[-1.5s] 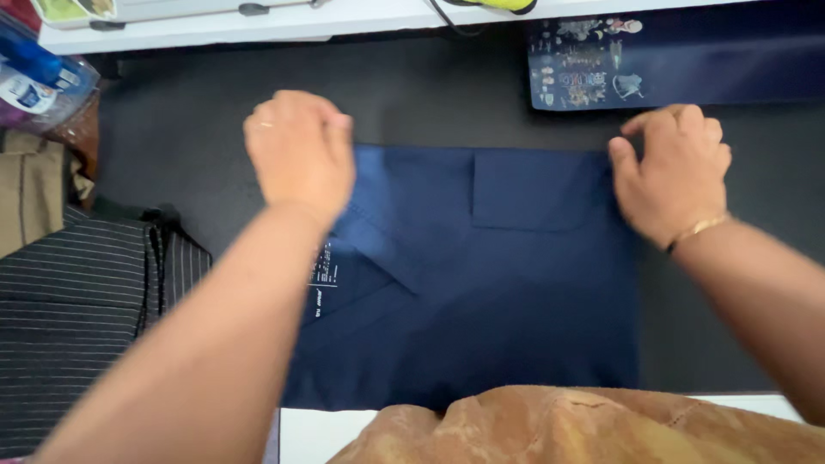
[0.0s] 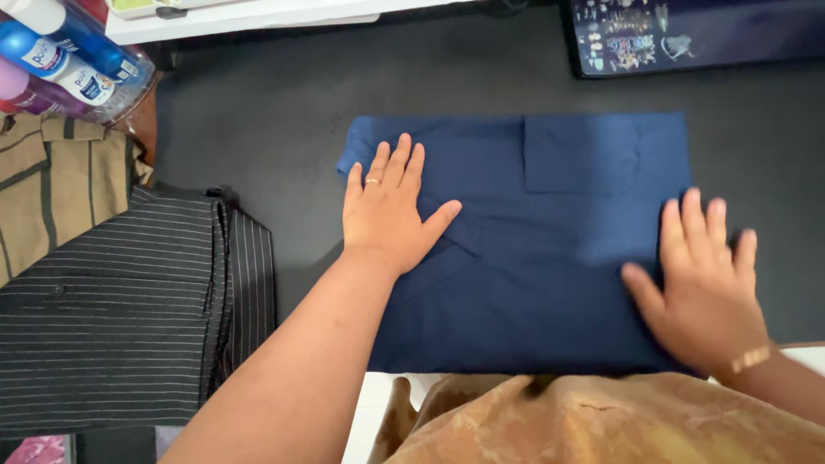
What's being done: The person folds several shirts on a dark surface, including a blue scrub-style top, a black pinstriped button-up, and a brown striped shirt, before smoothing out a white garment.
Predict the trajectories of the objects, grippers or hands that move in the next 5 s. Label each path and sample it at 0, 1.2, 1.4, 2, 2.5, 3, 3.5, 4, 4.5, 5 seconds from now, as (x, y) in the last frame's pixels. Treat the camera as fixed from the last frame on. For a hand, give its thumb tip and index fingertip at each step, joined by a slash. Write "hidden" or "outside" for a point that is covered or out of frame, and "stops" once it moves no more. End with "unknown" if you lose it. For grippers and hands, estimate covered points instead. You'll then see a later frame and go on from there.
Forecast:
left hand: (455, 205)/(414, 142) (471, 267)/(446, 198) (477, 261)/(445, 193) (451, 359)/(448, 247) (501, 329)/(499, 247) (400, 385)/(388, 279) (500, 291)/(485, 210) (408, 269)/(353, 202) (485, 205)/(458, 137) (448, 187)/(384, 107)
right hand: (627, 270)/(674, 202) (610, 245)/(647, 176) (578, 263)/(626, 197) (654, 285)/(696, 220) (552, 290)/(572, 214) (714, 287)/(752, 219) (501, 250)/(510, 178) (647, 259)/(692, 195) (548, 204)/(554, 128) (625, 149)/(664, 80)

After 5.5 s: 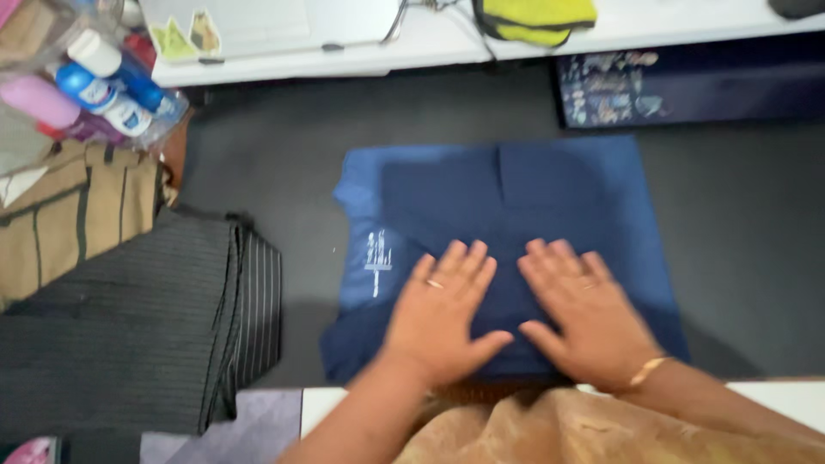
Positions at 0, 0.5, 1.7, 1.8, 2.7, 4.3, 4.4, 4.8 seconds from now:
navy blue scrub top: (503, 258) (503, 258) (507, 250) (514, 249) outside outside stops
left hand: (506, 339)/(488, 257) (487, 382)/(491, 302) (446, 362)/(426, 298) (490, 354)/(466, 283) outside (795, 331)/(777, 258) (797, 330)/(778, 257) (793, 321)/(771, 250)
right hand: (529, 328)/(530, 259) (550, 329)/(568, 270) (640, 236)/(668, 233) (656, 233)/(674, 233) outside unknown

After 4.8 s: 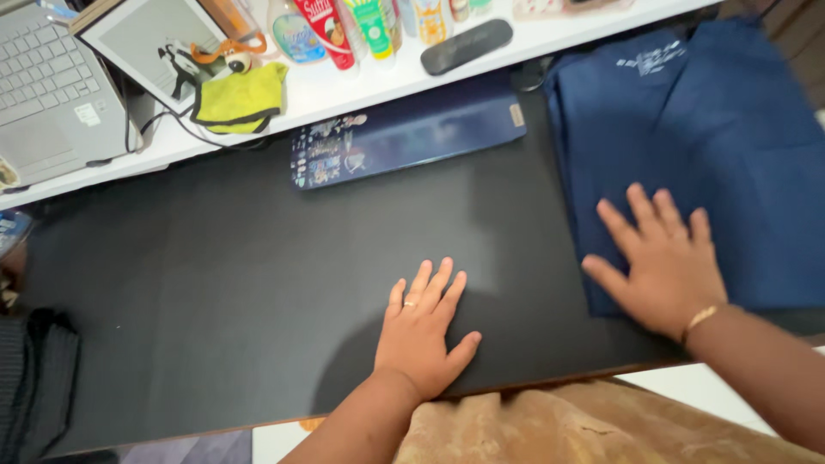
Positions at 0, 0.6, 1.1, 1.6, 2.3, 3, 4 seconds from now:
left hand: (475, 336)/(459, 274) (482, 330)/(465, 270) (654, 273)/(641, 194) (653, 251)/(632, 167) (697, 274)/(709, 192) (636, 120)/(602, 43) (127, 352)/(95, 341)
right hand: (589, 264)/(606, 203) (627, 321)/(607, 270) (759, 269)/(797, 199) outside (741, 265)/(822, 200) (672, 295)/(701, 228) (551, 287)/(581, 228)

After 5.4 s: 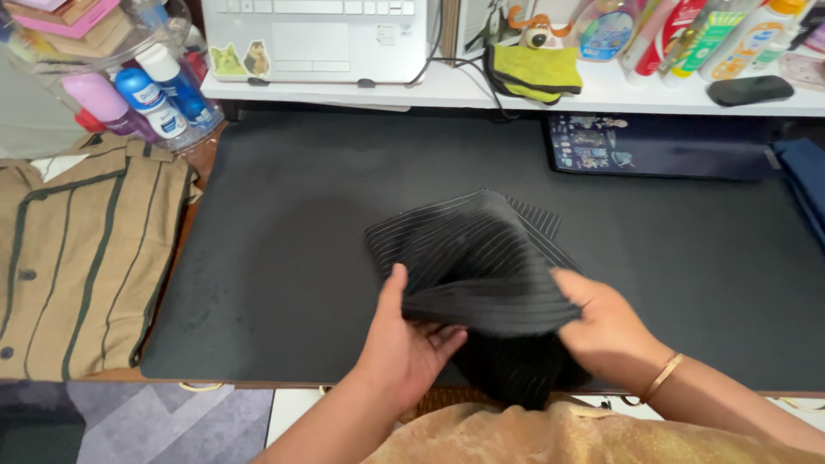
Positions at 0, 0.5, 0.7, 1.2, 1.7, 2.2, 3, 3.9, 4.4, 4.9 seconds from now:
black pinstriped button-up shirt: (483, 286) (408, 257) (497, 214) (540, 283) (536, 283) (527, 283) (496, 281) (436, 287) (477, 284) (517, 301)
left hand: (413, 275)/(450, 290) (275, 85)/(242, 76) (388, 239)/(392, 204) (365, 340)/(341, 290) (319, 350)/(287, 357) (320, 350)/(286, 363) (304, 341)/(295, 352) (266, 334)/(241, 353) (270, 338)/(240, 371) (303, 282)/(294, 246)
right hand: (548, 321)/(518, 287) (523, 282)/(526, 247) (728, 194)/(730, 145) (771, 388)/(766, 342) (728, 369)/(721, 310) (737, 370)/(723, 310) (451, 239)/(446, 218) (368, 170)/(377, 167) (443, 250)/(460, 210) unknown

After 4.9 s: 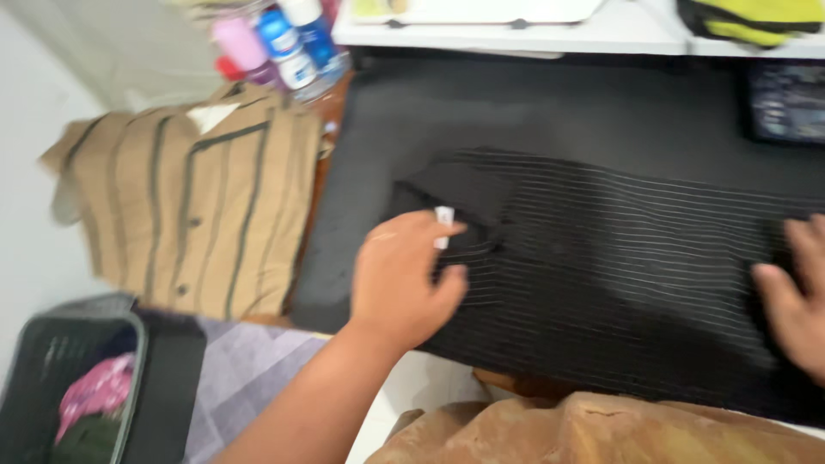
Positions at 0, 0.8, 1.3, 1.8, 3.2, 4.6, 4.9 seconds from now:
black pinstriped button-up shirt: (664, 284) (664, 284) (664, 284) (664, 284) (663, 249) (416, 0) (570, 216)
left hand: (457, 271)/(446, 231) (499, 168)/(485, 151) (531, 166)/(526, 154) (524, 147)/(513, 132) (557, 320)/(544, 324) unknown

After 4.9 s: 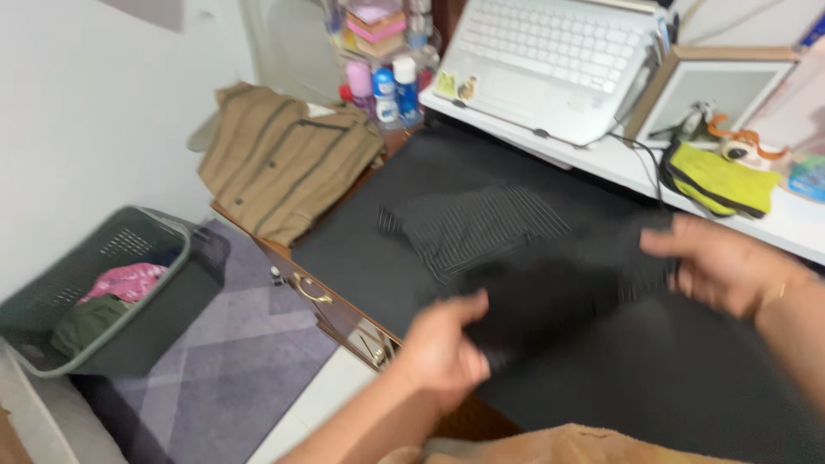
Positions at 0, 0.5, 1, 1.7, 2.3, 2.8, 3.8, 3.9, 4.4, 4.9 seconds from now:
black pinstriped button-up shirt: (522, 271) (587, 356) (605, 313) (552, 274) (582, 308) (611, 368) (582, 378) (581, 381) (591, 360) (553, 348)
left hand: (482, 289)/(509, 286) (548, 386)/(543, 397) (554, 299)/(552, 276) (520, 344)/(480, 336) (564, 327)/(592, 346) (490, 301)/(501, 298) (457, 381)/(425, 371) (465, 384)/(433, 366) (483, 377)/(470, 355) (423, 349)/(409, 332)
right hand: (645, 238)/(641, 235) (692, 382)/(706, 381) (721, 330)/(706, 317) (639, 338)/(686, 331) (666, 370)/(641, 365) outside (730, 450)/outside (696, 398)/(739, 419) (571, 274)/(576, 265) (538, 265)/(541, 239)

